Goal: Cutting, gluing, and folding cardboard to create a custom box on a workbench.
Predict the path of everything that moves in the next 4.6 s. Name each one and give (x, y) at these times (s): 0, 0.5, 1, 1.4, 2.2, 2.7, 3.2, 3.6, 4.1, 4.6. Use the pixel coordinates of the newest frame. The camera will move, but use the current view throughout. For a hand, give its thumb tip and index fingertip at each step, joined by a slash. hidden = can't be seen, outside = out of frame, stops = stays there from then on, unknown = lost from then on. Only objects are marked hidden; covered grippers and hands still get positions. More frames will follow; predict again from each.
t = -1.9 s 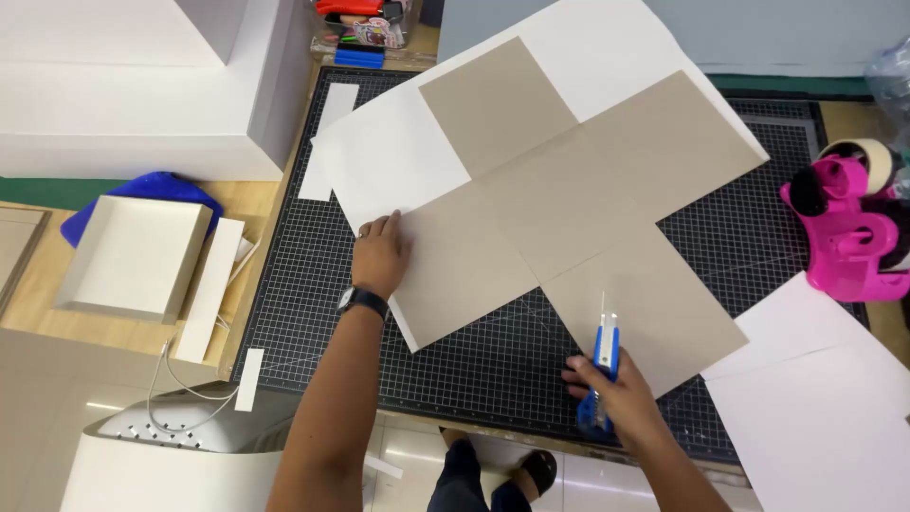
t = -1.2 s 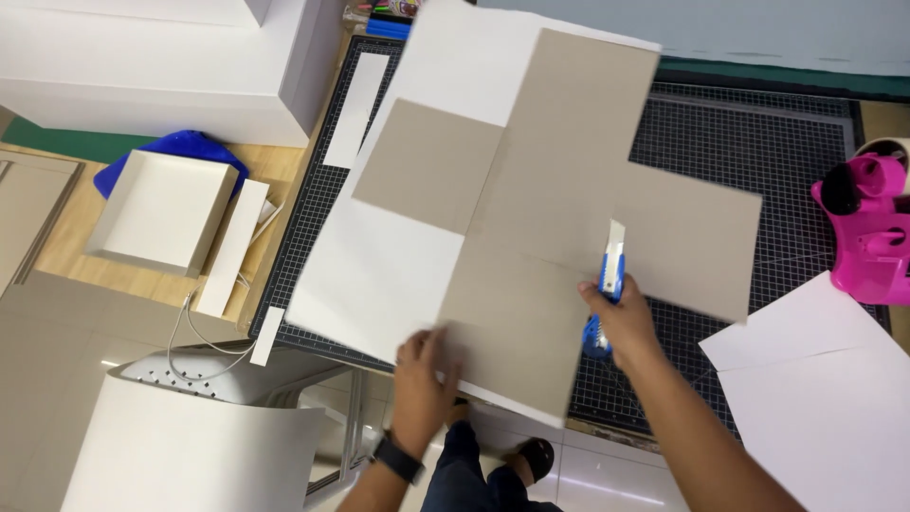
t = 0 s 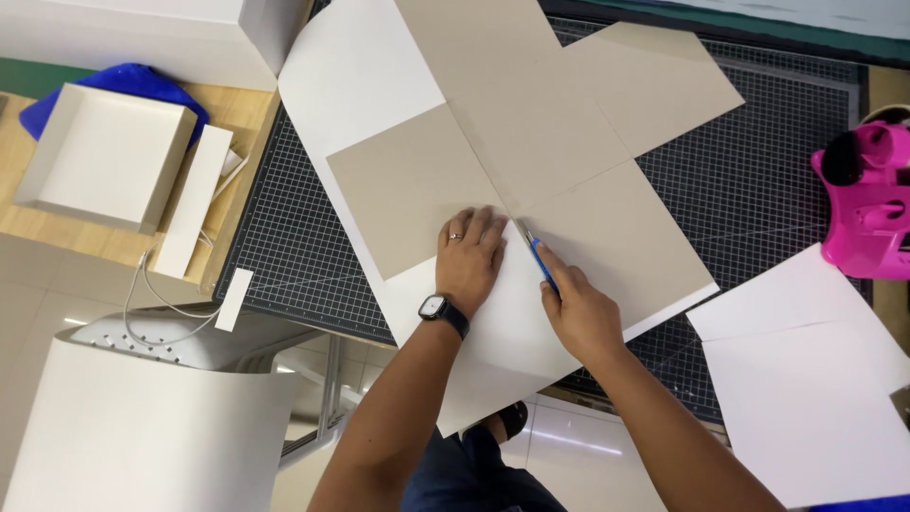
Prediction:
blue utility knife: (540, 262) (537, 261) (532, 243) (530, 242) (544, 273) (561, 300) (576, 328) (587, 348) (605, 377) (663, 408)
left hand: (501, 241)/(503, 220) (490, 233)/(507, 219) (492, 232)/(507, 217) (494, 233)/(505, 216) (492, 235)/(504, 217) (492, 235)/(503, 217) (492, 234)/(504, 216) (489, 232)/(507, 215) (488, 231)/(507, 215) (470, 221)/(485, 197)
right hand: (548, 287)/(541, 246) (544, 285)/(537, 245) (543, 284)/(536, 248) (547, 285)/(537, 248) (561, 318)/(552, 278) (578, 347)/(568, 305) (596, 378)/(586, 334) (601, 402)/(594, 355) (621, 435)/(612, 383) (658, 436)/(673, 379)

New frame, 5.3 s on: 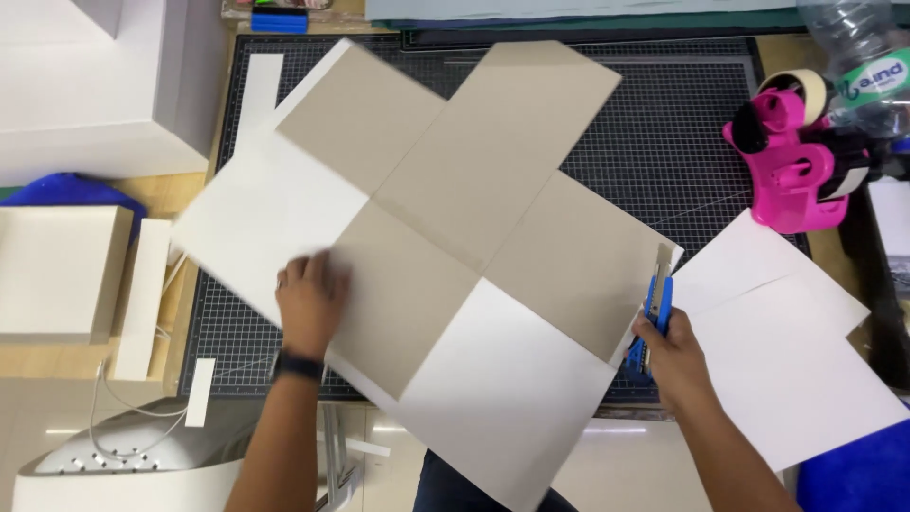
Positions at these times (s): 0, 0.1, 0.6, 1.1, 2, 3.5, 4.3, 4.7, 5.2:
cross-shaped cardboard box blank: (466, 185) (456, 199) (414, 197) (432, 191) stops
blue utility knife: (653, 313) (653, 298) (622, 169) (547, 265) (540, 262) (582, 369) (606, 419) (627, 431) (657, 220)
left hand: (344, 275)/(325, 254) (339, 303)/(322, 284) (391, 383)/(368, 350) (481, 318)/(472, 287) (511, 254)/(514, 231) (528, 280)/(515, 249) (543, 303)/(527, 271) (539, 303)/(531, 274) (541, 305)/(536, 277)
right hand: (633, 315)/(642, 313) (639, 306)/(648, 300) (612, 182)/(617, 179) (548, 291)/(551, 249) (546, 283)/(539, 247) (584, 400)/(583, 351) (613, 456)/(607, 402) (630, 458)/(622, 402) (639, 257)/(674, 240)

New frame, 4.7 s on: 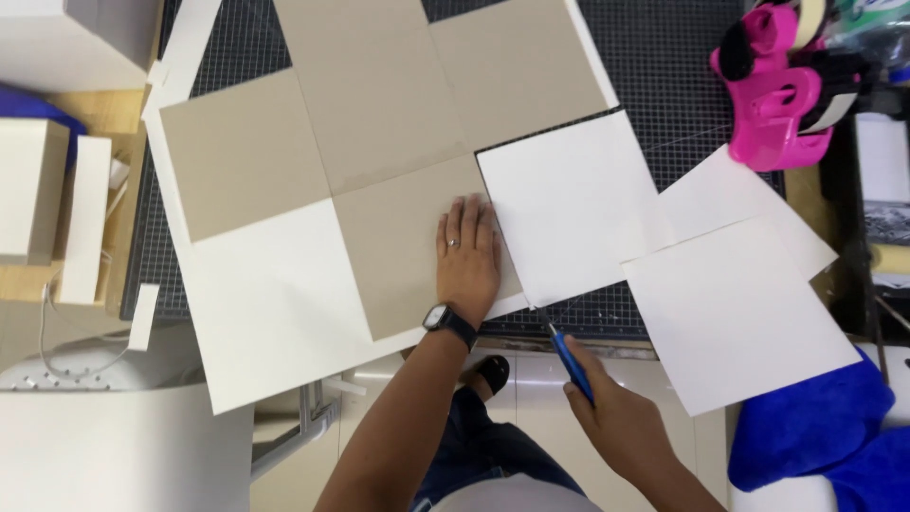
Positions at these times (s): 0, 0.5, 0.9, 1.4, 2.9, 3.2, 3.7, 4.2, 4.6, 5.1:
blue utility knife: (570, 364) (629, 154) (644, 137) (621, 128) (633, 57) (606, 21) (602, 30) (611, 49) (622, 92) (635, 162)
white paper square offcut: (572, 208) (557, 211) (555, 214) (563, 205) (723, 281) stops
left hand: (494, 235)/(487, 204) (497, 238)/(493, 208) (495, 238)/(493, 212) (510, 237)/(503, 211) (574, 61)/(565, 34) (576, 56)/(566, 32) stops
right hand: (569, 389)/(570, 337) (605, 193)/(644, 176) (605, 192)/(654, 162) (594, 182)/(619, 151) (630, 72)/(640, 31) (608, 44)/(609, 9) (603, 55)/(604, 19) (615, 73)/(610, 40) (628, 117)/(625, 78) (638, 191)/(641, 150)

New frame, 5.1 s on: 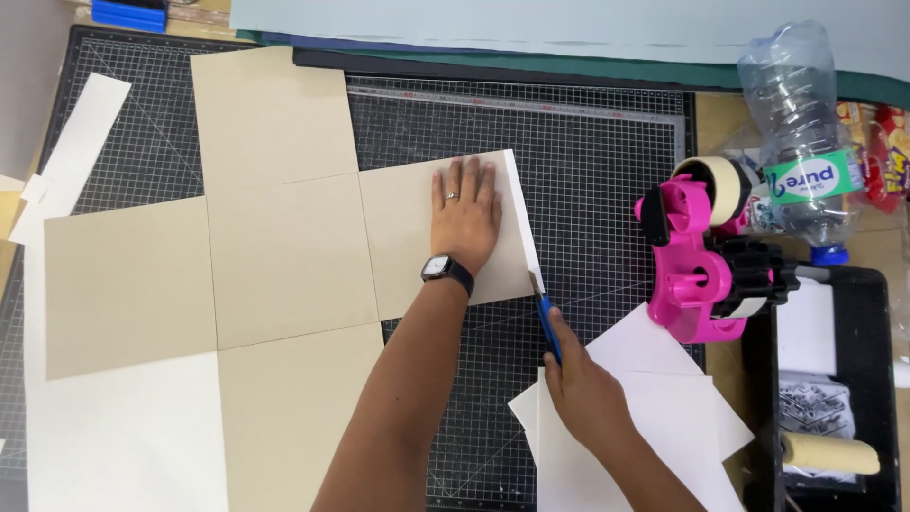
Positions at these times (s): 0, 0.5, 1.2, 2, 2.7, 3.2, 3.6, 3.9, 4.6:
cross-shaped cardboard box blank: (291, 259) (291, 259) (280, 266) (351, 259) (365, 239) stops
blue utility knife: (547, 324) (557, 358) (631, 331) (439, 423) (379, 415) (368, 396) (388, 417) (410, 440) (462, 470)
thin white paper strip: (523, 220) (543, 225) (599, 259) stops
left hand: (498, 196)/(489, 165) (498, 194)/(490, 164) (272, 438)/(229, 419) (420, 461)/(407, 416) (348, 365)/(345, 338) (347, 366)/(344, 338) (347, 367)/(345, 338) (347, 366)/(346, 337) (339, 370)/(338, 344)
right hand: (547, 359)/(555, 310) (556, 393)/(563, 343) (623, 359)/(640, 307) (436, 459)/(442, 392) (382, 441)/(375, 389) (386, 435)/(379, 387) (405, 461)/(400, 411) (427, 485)/(421, 432) outside/(471, 464)

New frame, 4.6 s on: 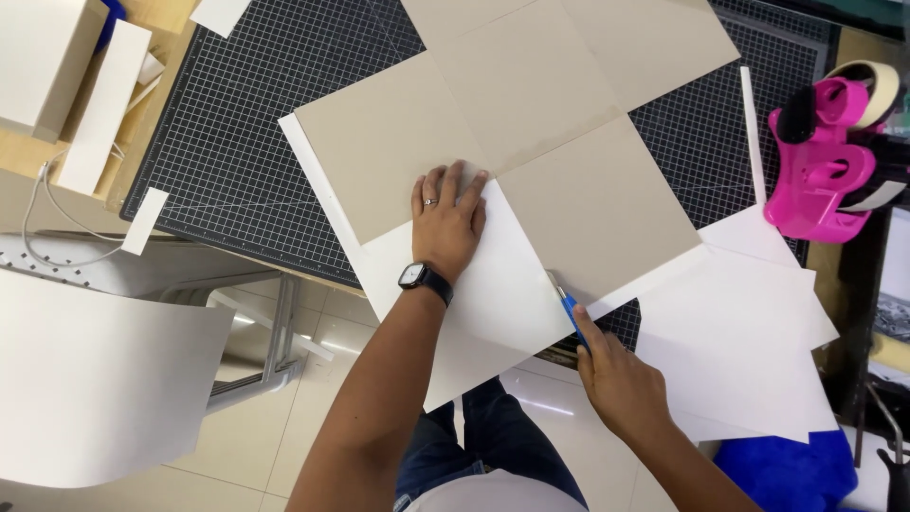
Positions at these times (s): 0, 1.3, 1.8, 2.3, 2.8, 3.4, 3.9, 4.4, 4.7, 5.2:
cross-shaped cardboard box blank: (526, 85) (526, 85) (524, 81) (483, 119) (440, 113) (410, 93) (414, 87) (402, 85) (386, 87) (374, 107)
blue utility knife: (572, 313) (624, 398) (648, 283) (646, 267) (643, 207) (664, 154) (698, 163) (731, 182) (644, 220) (639, 158)
white paper square offcut: (725, 344) (725, 344) (725, 344) (725, 344) (725, 344) (706, 244) (729, 268) (717, 282) (724, 278) (724, 278)
white paper sheet offcut: (748, 238) (748, 238) (748, 238) (748, 238) (748, 238) (736, 143) (754, 140) (761, 149) (723, 144) (723, 144)
left hand: (479, 200)/(483, 175) (478, 198)/(484, 177) (397, 132)/(359, 86) (352, 222)/(309, 186) (329, 279)/(295, 247) (352, 305)/(310, 280) (336, 288)/(315, 265) (297, 271)/(276, 248) (279, 274)/(262, 252) (329, 329)/(309, 312)
right hand: (582, 356)/(582, 307) (633, 435)/(630, 381) (635, 275)/(635, 275) (633, 262)/(632, 274) (629, 204)/(631, 223) (658, 170)/(672, 141) (690, 177)/(705, 153) (721, 199)/(736, 206) (623, 229)/(627, 229) (615, 191)/(636, 180)

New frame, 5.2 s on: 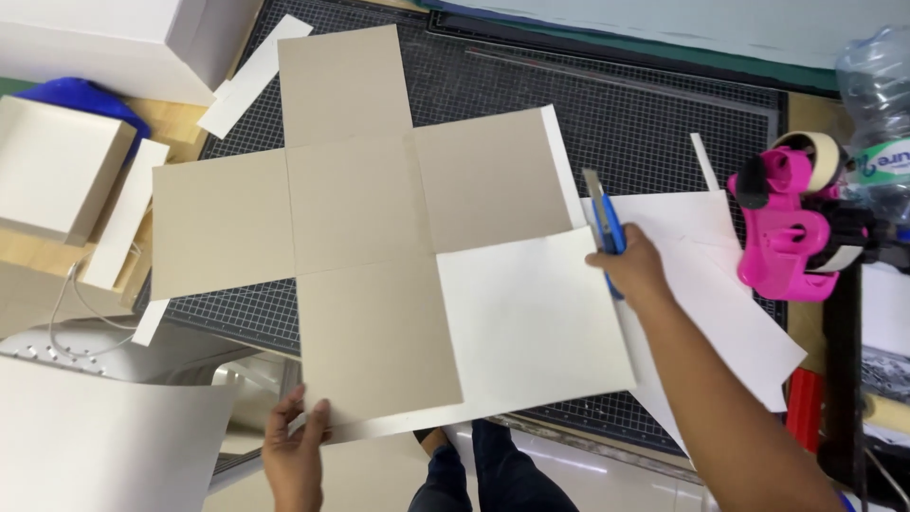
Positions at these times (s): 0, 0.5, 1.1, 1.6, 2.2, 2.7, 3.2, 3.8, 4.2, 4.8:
cross-shaped cardboard box blank: (358, 201) (367, 187) (370, 183) stops
blue utility knife: (607, 228) (528, 255) (488, 265) (483, 260) (484, 272) (507, 324) (528, 363) (556, 412) (601, 412) (659, 278)
white paper square with narrow tail: hidden hidden (534, 271) (534, 271) (534, 271) (534, 271) (534, 271) (534, 271) (534, 271) (576, 273)
left hand: (321, 406)/(304, 389) (420, 322)/(414, 295) (456, 245)/(456, 222) (456, 248)/(455, 227) (460, 246)/(454, 227) (460, 249)/(454, 226) (456, 246)/(454, 225) (457, 245)/(454, 224) (451, 247)/(451, 227) (473, 240)/(473, 227)
right hand: (588, 259)/(607, 248) (514, 270)/(533, 246) (490, 286)/(487, 244) (486, 283)/(480, 239) (494, 301)/(485, 259) (516, 356)/(506, 313) (532, 397)/(527, 348) (565, 457)/(559, 406) (587, 444)/(613, 391) (626, 320)/(662, 303)

